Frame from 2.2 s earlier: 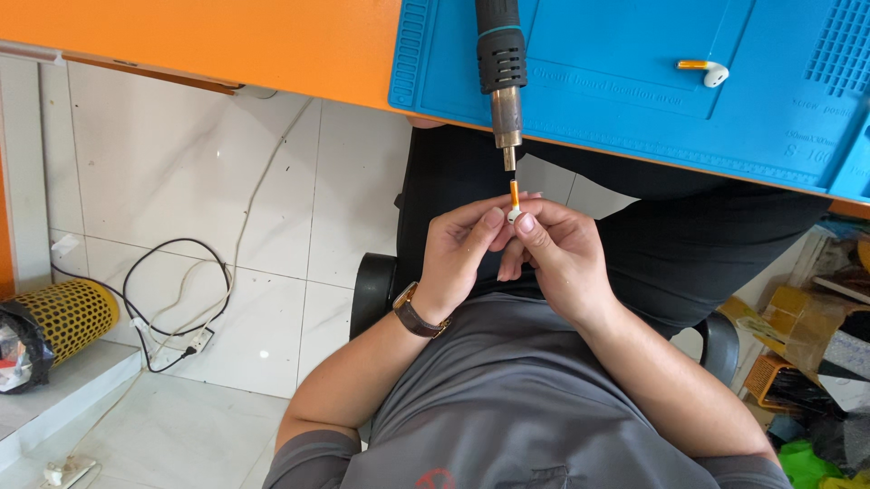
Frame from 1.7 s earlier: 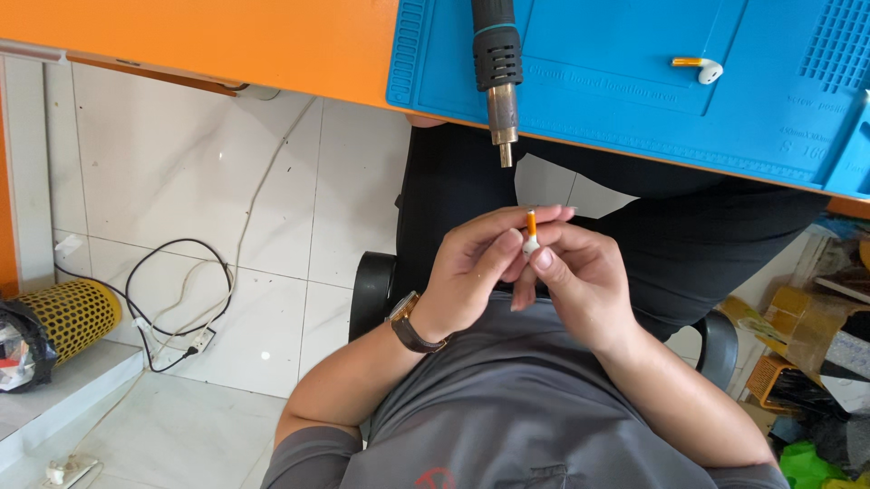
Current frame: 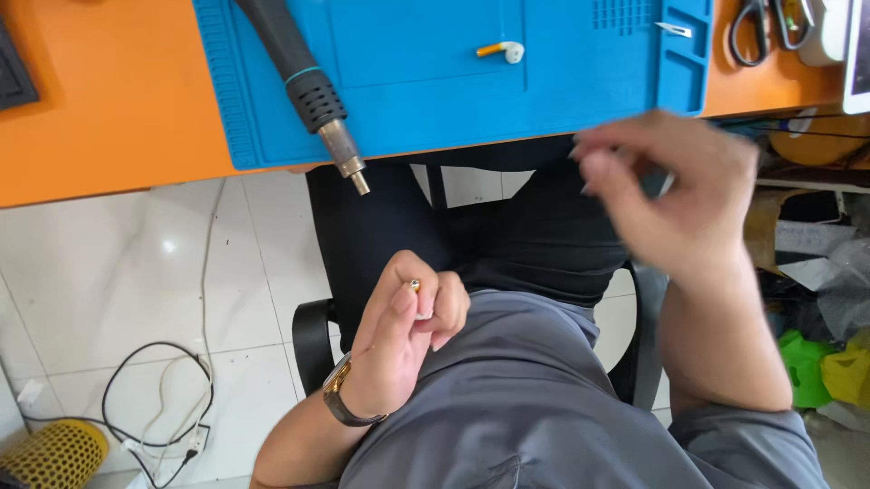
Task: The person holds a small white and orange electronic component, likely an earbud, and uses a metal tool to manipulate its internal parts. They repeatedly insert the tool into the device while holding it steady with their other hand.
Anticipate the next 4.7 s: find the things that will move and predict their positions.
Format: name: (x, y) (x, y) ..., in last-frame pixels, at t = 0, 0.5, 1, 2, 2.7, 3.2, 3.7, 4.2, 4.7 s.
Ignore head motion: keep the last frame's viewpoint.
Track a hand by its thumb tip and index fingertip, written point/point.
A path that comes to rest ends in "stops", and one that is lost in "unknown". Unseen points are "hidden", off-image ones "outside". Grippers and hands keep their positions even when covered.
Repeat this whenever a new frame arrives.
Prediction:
white earbud with orange stem: (416, 291) (429, 289) (448, 294) (467, 309) (462, 311) (467, 310) (479, 315) (479, 318) (477, 323)
metal tweezers: hidden hidden hidden (599, 360) (625, 324) (621, 328) (621, 338) (614, 341) (600, 330)
left hand: (410, 290)/(425, 314) (424, 285)/(432, 314) (435, 294)/(452, 326) (448, 307)/(468, 338) (446, 304)/(462, 338) (453, 309)/(467, 339) (466, 315)/(480, 344) (464, 319)/(481, 348) (463, 321)/(485, 355)

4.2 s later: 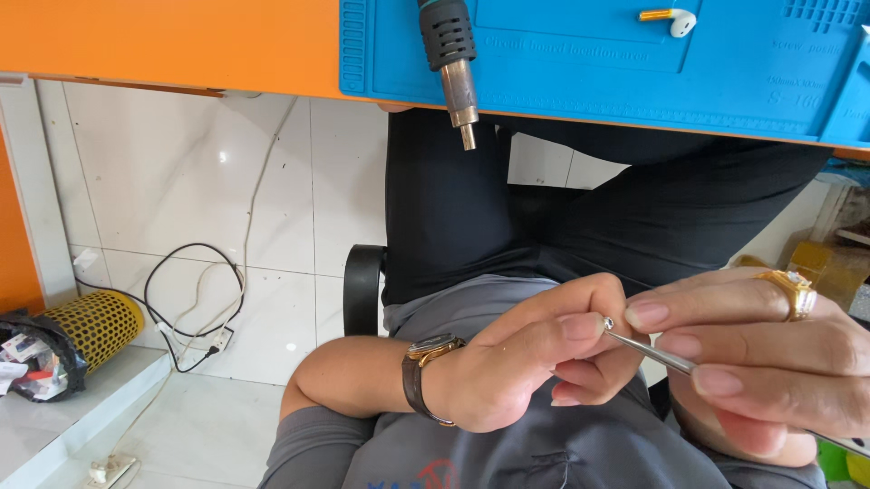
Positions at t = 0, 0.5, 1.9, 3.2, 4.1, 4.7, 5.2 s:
white earbud with orange stem: (605, 325) (601, 330) (582, 326) (571, 370) (593, 356) (593, 343) (604, 327)
metal tweezers: (727, 384) (730, 373) (735, 365) (706, 407) (712, 366) (683, 347) (672, 330)
left hand: (595, 324)/(591, 355) (594, 326)/(594, 364) (567, 308)/(571, 351) (610, 404)/(576, 400) (637, 426)/(593, 368) (592, 356)/(599, 369) (586, 321)/(604, 350)
right hand: (767, 442)/(706, 379) (735, 396)/(703, 380) (733, 391)/(669, 393) (738, 454)/(642, 410) (669, 371)/(649, 365) (680, 365)/(653, 314) (700, 347)/(664, 311)

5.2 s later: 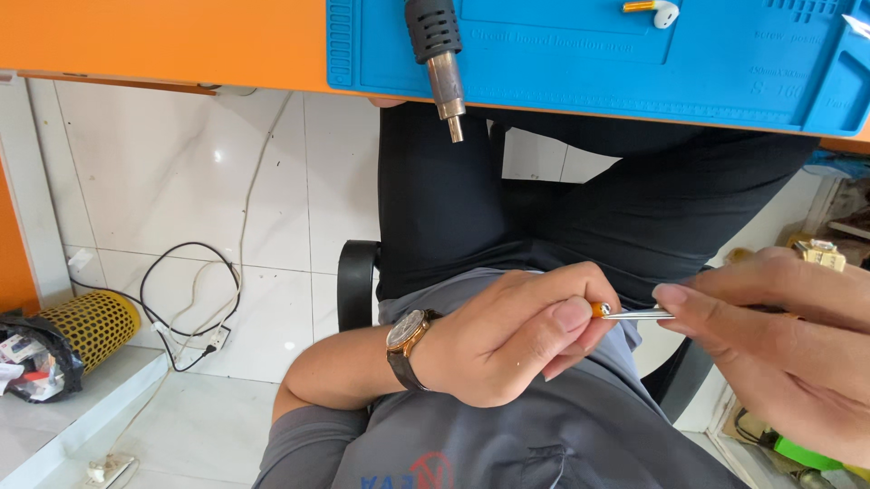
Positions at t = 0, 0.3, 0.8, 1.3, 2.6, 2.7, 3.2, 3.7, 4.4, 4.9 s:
white earbud with orange stem: (598, 311) (596, 312) (596, 311) (594, 311) (598, 307) (597, 305) (605, 301) (529, 254) (513, 260) (599, 279)
metal tweezers: (666, 315) (661, 316) (661, 317) (656, 309) (645, 324) (646, 342) (681, 313) (666, 306) (686, 304) (689, 321)
left hand: (579, 304)/(598, 335) (580, 306)/(586, 341) (585, 309)/(581, 342) (584, 306)/(575, 341) (590, 302)/(576, 336) (589, 303)/(571, 334) (588, 304)/(612, 334) (553, 289)/(543, 283) (578, 272)/(517, 283) (585, 282)/(593, 319)
right hand: (694, 332)/(658, 296) (691, 319)/(654, 298) (680, 330)/(661, 301) (686, 315)/(653, 298) (675, 339)/(652, 305) (680, 358)/(648, 319) (686, 305)/(658, 267) (642, 318)/(641, 268) (655, 316)/(659, 256) (647, 256)/(617, 268)

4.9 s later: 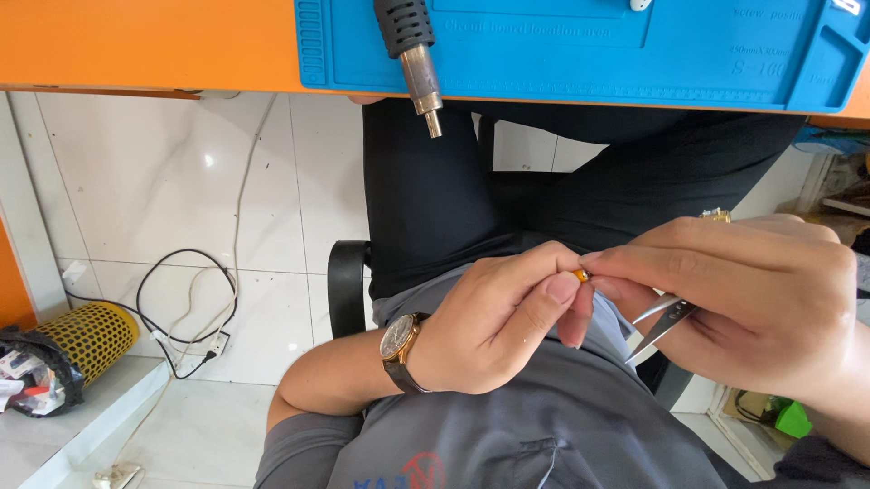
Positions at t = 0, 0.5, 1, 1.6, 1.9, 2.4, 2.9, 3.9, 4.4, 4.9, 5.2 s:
white earbud with orange stem: (579, 276) (583, 273) (577, 271) (549, 255) (550, 267) (558, 262) (556, 278) (586, 302) (593, 299) (584, 291) (563, 278)
metal tweezers: (670, 314) (663, 303) (648, 311) (627, 290) (627, 294) (622, 287) (625, 286) (704, 334) (688, 339) (666, 334) (668, 287)
left hand: (563, 280)/(576, 316) (577, 274)/(566, 323) (572, 271)/(547, 299) (542, 258)/(536, 293) (540, 268)/(532, 302) (545, 265)/(539, 298) (544, 275)/(537, 311) (564, 300)/(578, 337) (580, 302)/(573, 340) (580, 293)/(579, 329) (556, 280)/(542, 318)
right hand: (627, 250)/(598, 263) (665, 240)/(605, 262) (627, 244)/(605, 263) (638, 298)/(622, 242) (640, 299)/(625, 247) (634, 300)/(620, 252) (620, 296)/(604, 271) (635, 296)/(600, 255) (629, 302)/(599, 278) (622, 282)/(600, 271) (663, 300)/(621, 212)

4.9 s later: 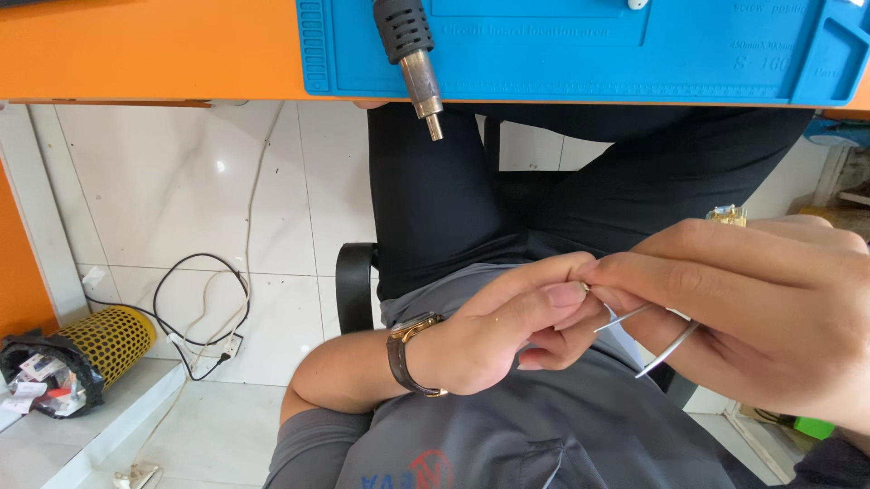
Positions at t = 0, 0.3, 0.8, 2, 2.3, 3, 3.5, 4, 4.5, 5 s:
white earbud with orange stem: (583, 288) (559, 275) (534, 269) (543, 288) (539, 291) (537, 325) (551, 343) (557, 350) (558, 342) (563, 339)
metal tweezers: (666, 330) (667, 283) (695, 306) (612, 301) (604, 297) (608, 308) (612, 323) (614, 330) (619, 329) (616, 323)
left hand: (577, 289)/(578, 326) (551, 277)/(540, 315) (526, 272)/(522, 311) (519, 290)/(551, 312) (504, 309)/(549, 316) (501, 321)/(533, 356) (536, 336)/(530, 368) (545, 336)/(531, 371) (547, 331)/(542, 369) (556, 333)/(542, 360)
right hand: (621, 279)/(600, 268) (662, 296)/(619, 209) (741, 317)/(642, 273) (612, 313)/(609, 277) (614, 313)/(602, 276) (632, 313)/(601, 284) (649, 310)/(609, 307) (646, 304)/(613, 310) (639, 339)/(614, 305) (642, 320)/(616, 300)

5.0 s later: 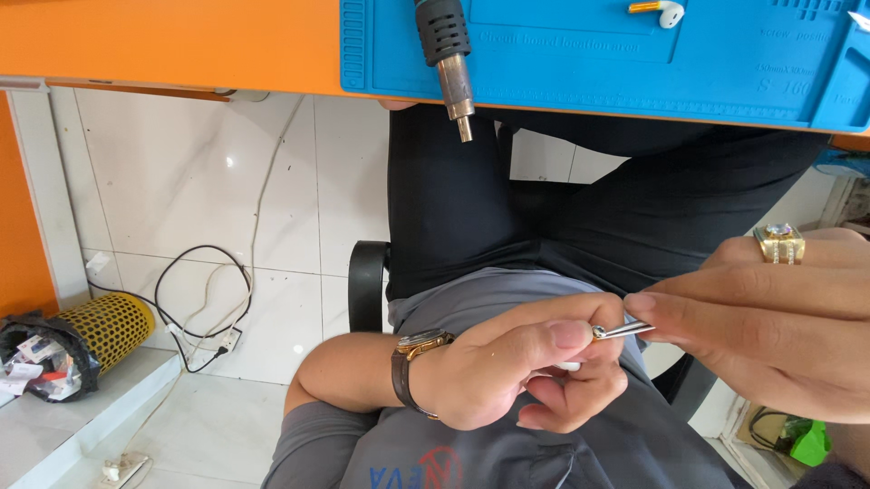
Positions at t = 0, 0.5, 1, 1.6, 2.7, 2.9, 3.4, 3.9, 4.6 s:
white earbud with orange stem: (593, 337) (576, 327) (587, 326) (609, 337) (610, 338) (615, 335) (554, 281) (469, 199) (480, 168)
metal tweezers: (639, 327) (640, 329) (740, 321) (703, 351) (701, 357) (706, 352) (616, 290) hidden hidden
left hand: (589, 329)/(568, 358) (579, 314)/(559, 355) (584, 324)/(567, 362) (608, 333)/(580, 369) (611, 337)/(581, 361) (611, 324)/(615, 370) (543, 280)/(548, 305) (446, 202)/(462, 223) (457, 165)/(471, 193)
right hand: (665, 326)/(641, 304) (654, 344)/(632, 300) (671, 323)/(638, 272) (642, 330)/(615, 304) (649, 317)/(625, 310) (656, 316)/(624, 315) (572, 271)/(572, 277) (488, 195)/(496, 187) (498, 164)/(508, 159)

